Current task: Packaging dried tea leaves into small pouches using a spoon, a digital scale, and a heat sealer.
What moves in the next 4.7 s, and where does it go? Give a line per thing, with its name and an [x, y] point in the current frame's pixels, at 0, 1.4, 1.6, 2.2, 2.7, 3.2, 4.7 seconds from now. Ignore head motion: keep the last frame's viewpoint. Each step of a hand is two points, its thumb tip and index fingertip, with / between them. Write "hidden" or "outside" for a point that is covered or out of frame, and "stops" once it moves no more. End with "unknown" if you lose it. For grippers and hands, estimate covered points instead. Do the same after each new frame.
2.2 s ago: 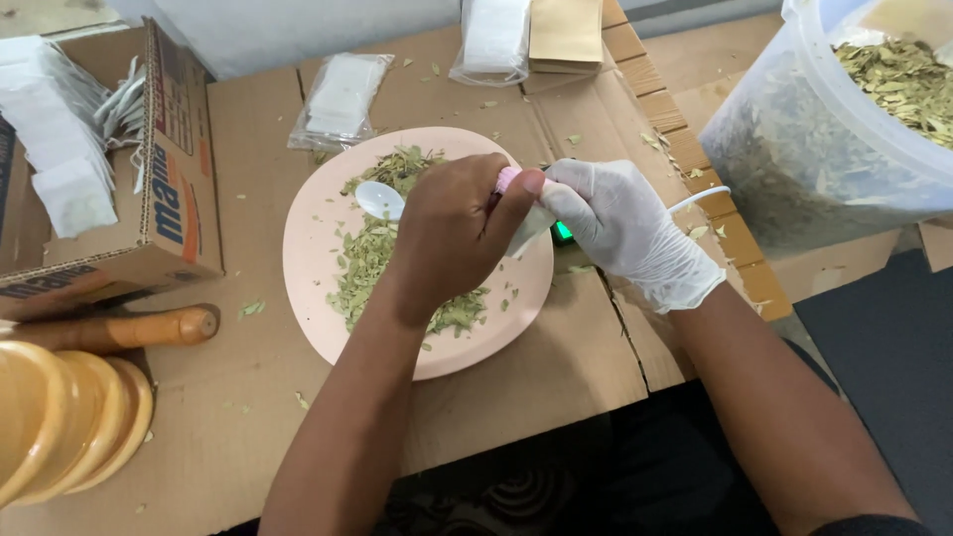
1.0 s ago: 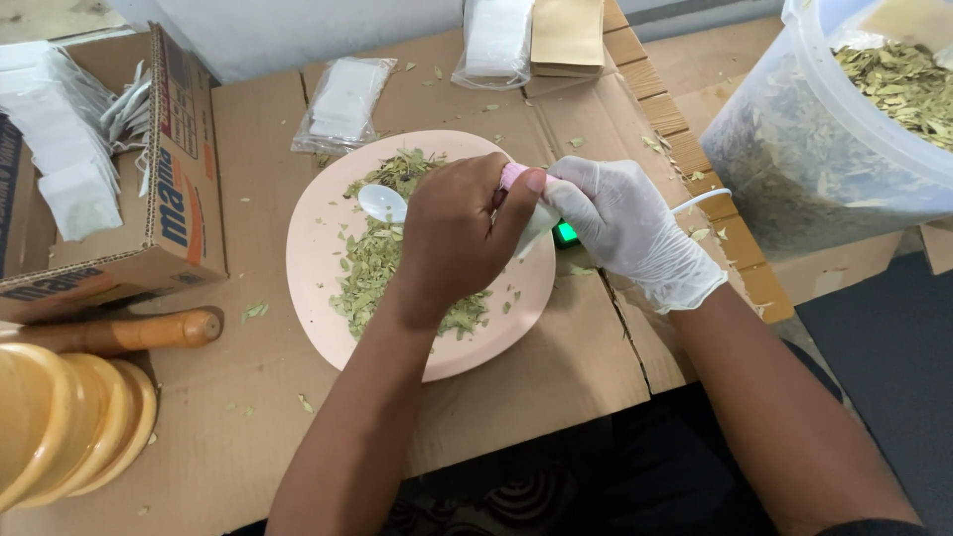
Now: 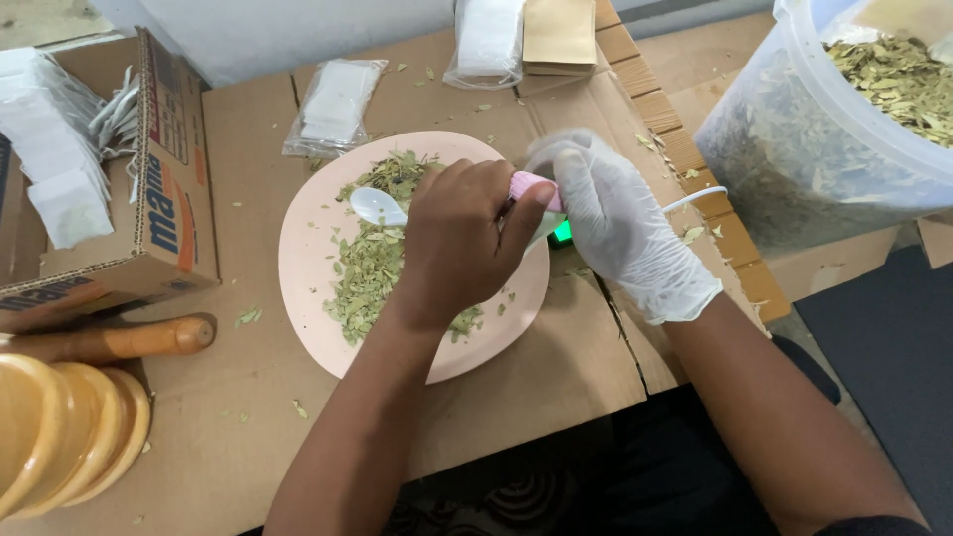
pink heat sealer: [536, 191] [553, 201] [557, 191] [599, 154] stops
filled white tea pouch: [545, 226] hidden hidden [563, 192] stops
left hand: [551, 196]/[501, 217] [566, 209]/[524, 223] [569, 205]/[525, 219] [574, 217]/[546, 210] [576, 210]/[558, 202] [582, 214]/[562, 195] [572, 207]/[558, 188]
right hand: [563, 151]/[528, 167] [560, 215]/[563, 199] [567, 212]/[567, 191] [625, 114]/[606, 175] stops

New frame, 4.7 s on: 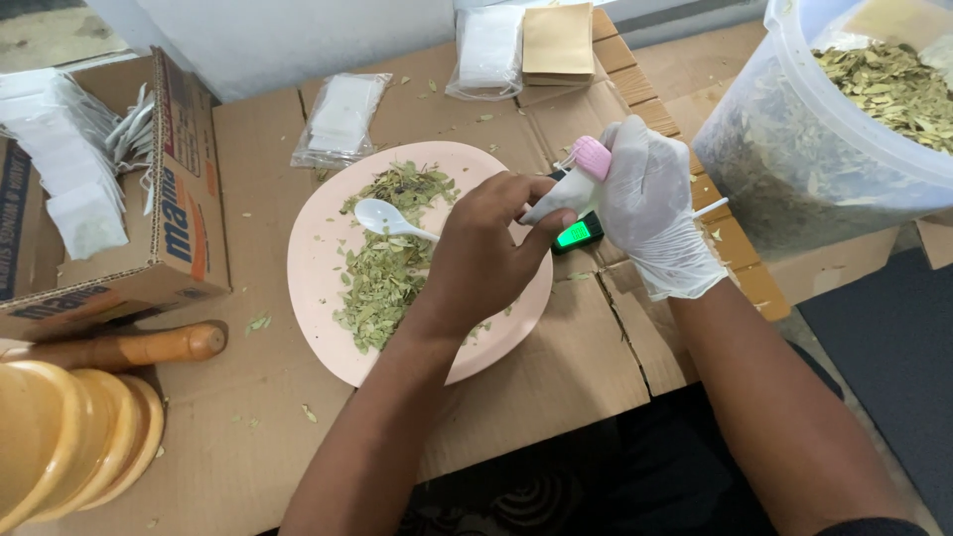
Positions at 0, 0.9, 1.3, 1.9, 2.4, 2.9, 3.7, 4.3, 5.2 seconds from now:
left hand: [573, 213]/[559, 194] [563, 207]/[552, 168] [567, 215]/[548, 202] [555, 217]/[540, 166] [564, 211]/[550, 184] [559, 209]/[551, 179] [566, 211]/[548, 195] [567, 217]/[544, 210] [579, 222]/[543, 213]
right hand: [626, 123]/[606, 177] [618, 128]/[604, 173] [615, 130]/[602, 177] [616, 132]/[601, 178] [617, 130]/[602, 174] [616, 131]/[601, 175] [618, 131]/[602, 174] [613, 136]/[597, 178] [608, 142]/[596, 182]

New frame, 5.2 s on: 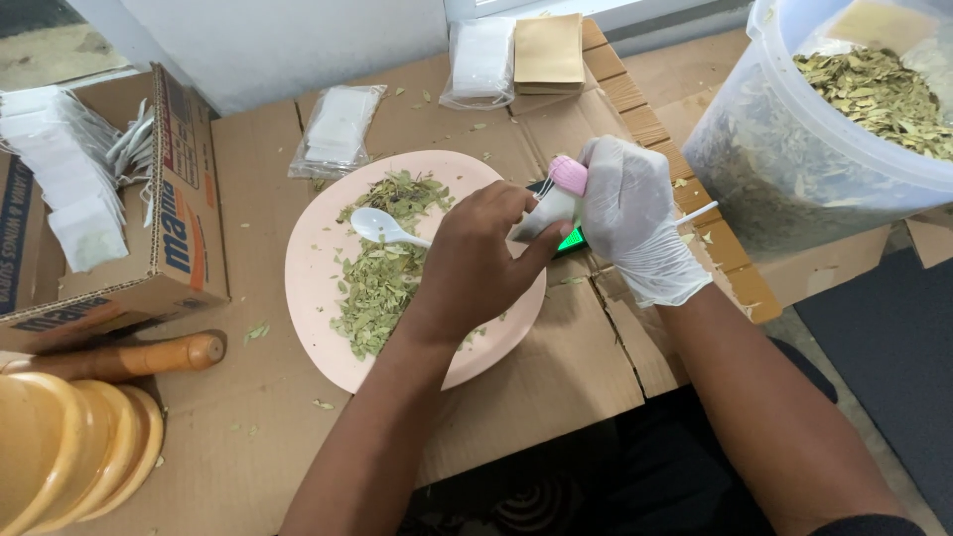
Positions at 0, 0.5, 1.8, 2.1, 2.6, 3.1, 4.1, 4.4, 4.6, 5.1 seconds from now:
pink heat sealer: [575, 177] [576, 177] [573, 179] [574, 180] [573, 179] [566, 186] [634, 178] [640, 190] [656, 183] [656, 183]
filled white tea pouch: [548, 213] [550, 211] [555, 224] [560, 229] [548, 211] [545, 217] [508, 176] [499, 167] [494, 165] [494, 150]
left hand: [570, 228]/[536, 219] [562, 227]/[534, 213] [575, 253]/[538, 245] [587, 266]/[547, 258] [556, 220]/[525, 222] [555, 217]/[544, 203] [501, 175]/[497, 179] [488, 170]/[488, 178] [485, 168]/[486, 181] [479, 160]/[476, 150]
right hand: [598, 149]/[587, 188] [597, 146]/[589, 182] [592, 154]/[580, 183] [590, 149]/[580, 183] [590, 160]/[580, 183] [585, 162]/[576, 185] [593, 126]/[614, 130] [581, 145]/[610, 117] [562, 151]/[575, 96] [517, 192]/[508, 159]

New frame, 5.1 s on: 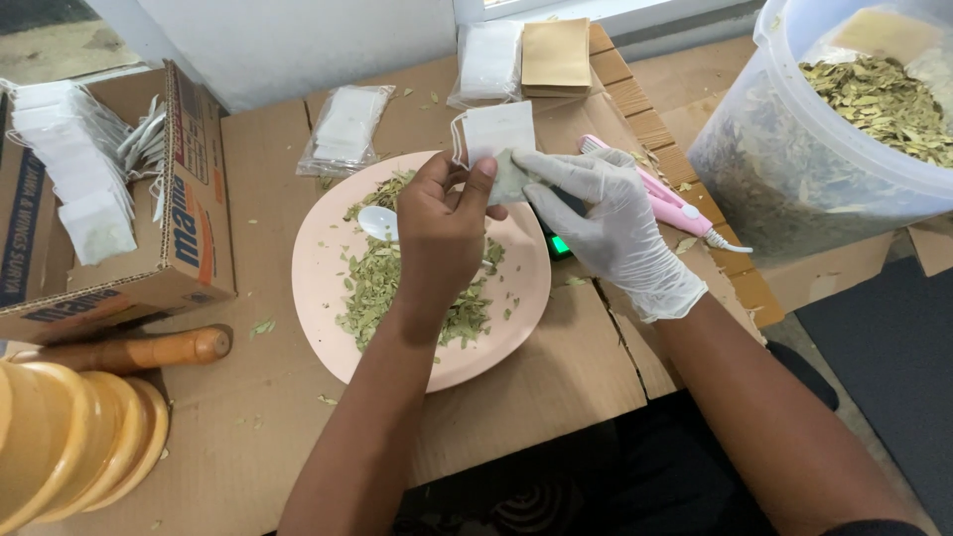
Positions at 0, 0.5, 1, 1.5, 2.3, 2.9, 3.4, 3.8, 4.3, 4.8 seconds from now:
filled white tea pouch: [500, 150] [507, 136] [396, 138] [141, 152] [158, 191] [160, 182] [176, 187] [147, 179] stops
left hand: [485, 160]/[482, 151] [495, 164]/[497, 152] [383, 170]/[395, 154] [163, 186]/[191, 185] [137, 190]/[173, 181] [183, 221]/[180, 182] [192, 214]/[193, 171] [125, 209]/[153, 169] [210, 157]/[227, 139] [334, 158]/[330, 113]
right hand: [522, 193]/[514, 160] [537, 182]/[519, 141] [449, 182]/[421, 141] [218, 197]/[200, 138] [175, 178]/[220, 183] [154, 167]/[207, 168] [205, 177]/[222, 176] [165, 161]/[192, 170] [244, 127]/[255, 148] [379, 153]/[381, 156]

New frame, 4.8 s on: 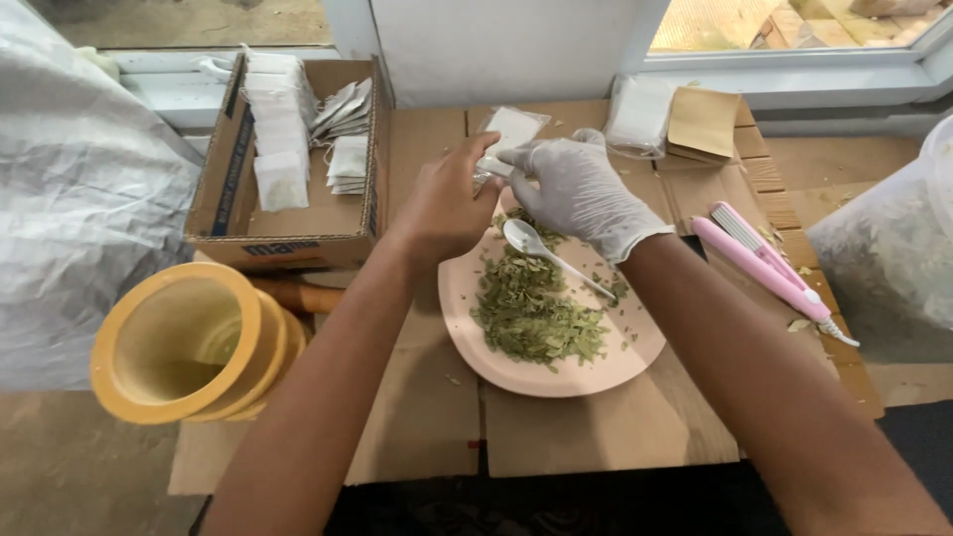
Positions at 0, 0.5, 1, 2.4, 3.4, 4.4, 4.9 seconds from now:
clear plastic packet of empty pouches: [509, 137] [493, 142] [491, 144] [512, 172] [508, 171] [526, 179] [523, 177]
left hand: [498, 179]/[497, 134] [467, 180]/[464, 150] [507, 191]/[409, 109] [514, 198]/[504, 152] [508, 198]/[511, 160] [529, 213]/[532, 161] [518, 199]/[521, 161]
right hand: [515, 175]/[512, 176] [506, 187]/[493, 164] [513, 196]/[506, 144] [560, 201]/[563, 193] [567, 216]/[543, 189] [559, 212]/[561, 205] [563, 200]/[566, 197]

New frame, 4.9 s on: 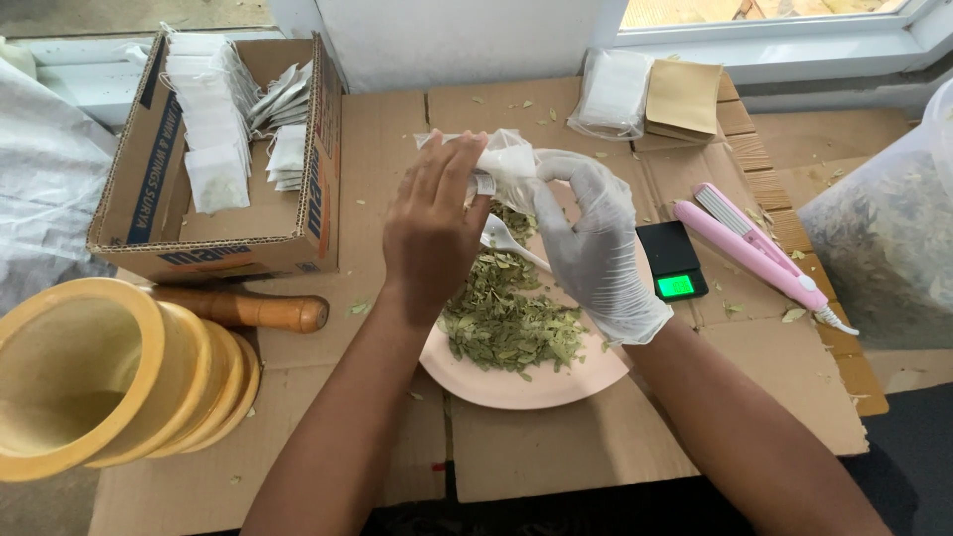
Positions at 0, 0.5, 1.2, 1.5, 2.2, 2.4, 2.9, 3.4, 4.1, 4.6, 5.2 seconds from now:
clear plastic packet of empty pouches: [488, 161] [487, 164] [484, 161] [478, 157] [478, 162] [478, 160] [477, 159] [475, 160] [467, 153] [437, 141] [475, 158]
empty white tea pouch: hidden hidden hidden hidden hidden hidden hidden [516, 160] [529, 126] [563, 127] [482, 98]
left hand: [484, 184]/[481, 143] [481, 181]/[484, 143] [478, 181]/[478, 145] [477, 178]/[467, 135] [479, 179]/[472, 136] [482, 174]/[483, 129] [486, 180]/[498, 137] [479, 184]/[461, 127] [481, 183]/[421, 120] [454, 165]/[423, 132] [489, 183]/[443, 139]
right hand: [525, 180]/[527, 175] [521, 187]/[537, 186] [521, 194]/[516, 184] [555, 177]/[542, 161] [524, 194]/[525, 183] [534, 188]/[533, 176] [524, 196]/[515, 182] [580, 165]/[575, 141] [564, 160]/[558, 125] [603, 134]/[597, 96] [555, 159]/[562, 111]

